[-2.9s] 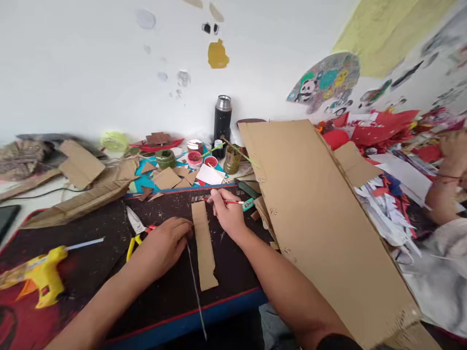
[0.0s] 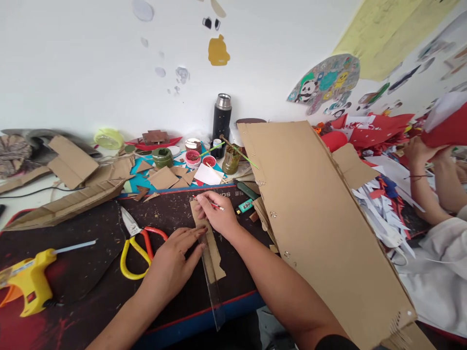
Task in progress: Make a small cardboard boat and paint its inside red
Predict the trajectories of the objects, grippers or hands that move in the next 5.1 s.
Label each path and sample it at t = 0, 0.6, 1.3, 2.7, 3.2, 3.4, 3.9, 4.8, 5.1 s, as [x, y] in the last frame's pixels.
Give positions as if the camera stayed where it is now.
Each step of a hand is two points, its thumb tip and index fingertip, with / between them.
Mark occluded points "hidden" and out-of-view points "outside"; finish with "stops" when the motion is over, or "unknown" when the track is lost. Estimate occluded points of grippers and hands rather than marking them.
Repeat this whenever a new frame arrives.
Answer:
clear plastic ruler: [210, 279] [185, 242] stops
red pencil: [212, 204] [218, 204] [217, 203] [216, 203] [220, 200] [221, 203] [218, 211] stops
left hand: [203, 243]/[210, 234] [189, 208]/[186, 198] [191, 203]/[193, 197] stops
right hand: [196, 195]/[196, 203] [203, 191]/[200, 201] [204, 192]/[200, 202] [203, 192]/[202, 204] [209, 188]/[207, 203] [209, 192]/[207, 203] [208, 200]/[203, 208] [205, 203]/[201, 211] [205, 203]/[202, 214]

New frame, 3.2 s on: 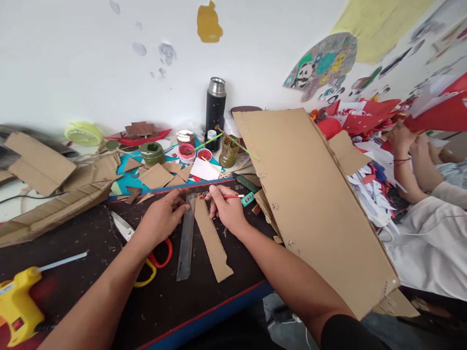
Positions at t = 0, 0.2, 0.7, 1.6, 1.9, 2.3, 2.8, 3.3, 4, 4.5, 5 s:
notched cardboard strip: [212, 240] [212, 240] [212, 240] [212, 240] [212, 240] [212, 240] [212, 240] [212, 240] [210, 237] [195, 237] [180, 229]
clear plastic ruler: [186, 238] [186, 239] [186, 238] [186, 239] [186, 239] [186, 239] [186, 238] [186, 238] [166, 229] [152, 223] [165, 225]
red pencil: [221, 196] [222, 199] [220, 207] [219, 208] [218, 209] [219, 212] [219, 214] [219, 213] [217, 214] [195, 210] [207, 196]
left hand: [190, 203]/[190, 195] [190, 203]/[190, 195] [190, 204]/[190, 197] [190, 203]/[191, 195] [190, 204]/[190, 195] [190, 204]/[190, 195] [190, 204]/[190, 195] [190, 204]/[190, 194] [168, 190]/[162, 179] [147, 186]/[143, 171] [156, 191]/[154, 182]
right hand: [209, 184]/[207, 200] [210, 189]/[207, 200] [209, 198]/[204, 206] [206, 200]/[202, 209] [206, 200]/[203, 212] [206, 201]/[203, 217] [206, 202]/[203, 220] [206, 201]/[204, 218] [200, 210]/[197, 212] [178, 202]/[175, 209] [191, 184]/[188, 192]

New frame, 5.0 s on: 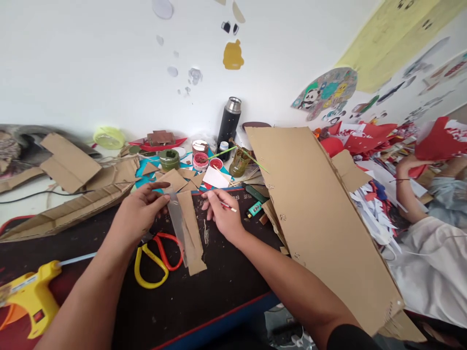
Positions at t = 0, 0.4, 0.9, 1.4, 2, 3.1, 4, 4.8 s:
clear plastic ruler: [180, 227] [192, 221] [195, 222] stops
left hand: [176, 194]/[172, 187] [182, 197]/[179, 192] [181, 197]/[177, 193] [181, 198]/[177, 194] [181, 198]/[177, 195] [186, 202]/[179, 195] stops

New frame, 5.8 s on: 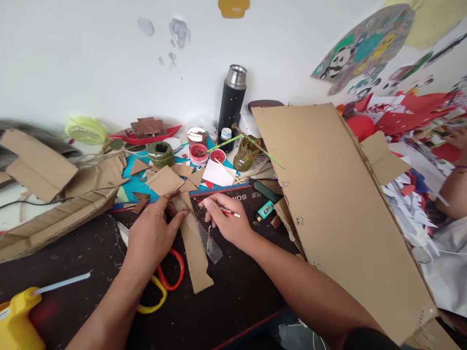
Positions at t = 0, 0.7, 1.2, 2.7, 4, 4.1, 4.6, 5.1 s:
clear plastic ruler: [198, 228] [195, 231] [193, 232] [194, 232] [198, 250] [202, 249] [200, 254] [217, 246]
red pencil: [221, 210] [217, 213] [202, 212] [212, 226] [222, 255] [225, 251] [223, 262] [234, 260]
left hand: [184, 208]/[177, 194] [183, 207]/[177, 193] [183, 207]/[178, 193] [184, 207]/[179, 193] [162, 197]/[161, 196] [167, 200]/[165, 193] [181, 207]/[172, 196] [185, 209]/[178, 197]
right hand: [205, 200]/[200, 208] [203, 199]/[199, 207] [192, 197]/[190, 207] [202, 207]/[199, 219] [210, 237]/[208, 228] [216, 234]/[214, 226] [212, 241]/[213, 231] [226, 234]/[224, 231]

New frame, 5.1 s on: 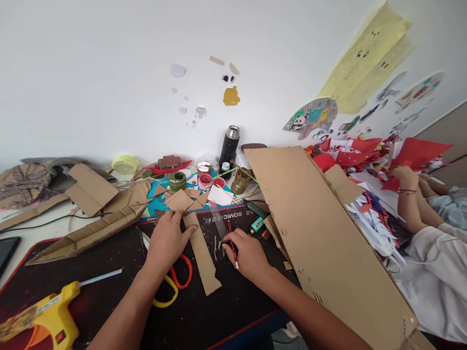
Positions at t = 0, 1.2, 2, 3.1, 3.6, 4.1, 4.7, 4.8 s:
notched cardboard strip: [201, 253] [203, 258] [197, 237] [188, 224] [137, 203] [128, 206] [128, 207] [140, 208]
clear plastic ruler: [223, 231] [233, 223] [234, 230] stops
red pencil: [233, 246] [229, 252] [229, 238] [217, 231] stops
scissors with red and yellow handles: [165, 269] [165, 269] [165, 269] [165, 269] [165, 269] [161, 264] [179, 254] [187, 253]
left hand: [193, 224]/[187, 215] [191, 220]/[188, 216] [185, 214]/[178, 215] [168, 204]/[158, 206] [156, 199]/[150, 203] [149, 196]/[145, 200] [147, 198]/[144, 202] [155, 202]/[152, 205]
right hand: [226, 245]/[224, 243] [226, 248]/[222, 247] [228, 239]/[219, 233] [216, 232]/[220, 239] [182, 257]/[185, 257] [159, 288]/[168, 271] [171, 273]/[184, 260] [181, 261]/[193, 253]

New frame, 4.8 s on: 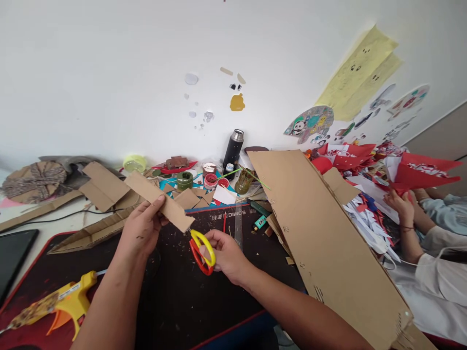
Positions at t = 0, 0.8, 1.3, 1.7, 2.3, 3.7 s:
notched cardboard strip: [159, 200] [189, 210] [177, 205] [143, 197] [136, 193] [153, 195]
scissors with red and yellow handles: [197, 245] [208, 237] [209, 234] [212, 239] [204, 248] [208, 248]
left hand: [169, 196]/[164, 200] [199, 204]/[195, 206] [186, 199]/[184, 202] [155, 192]/[148, 200] [150, 191]/[145, 196] [165, 195]/[162, 196]
right hand: [193, 251]/[201, 246] [210, 232]/[202, 235] [213, 228]/[204, 238] [222, 234]/[196, 242] [190, 264]/[193, 252] [194, 255]/[195, 248]

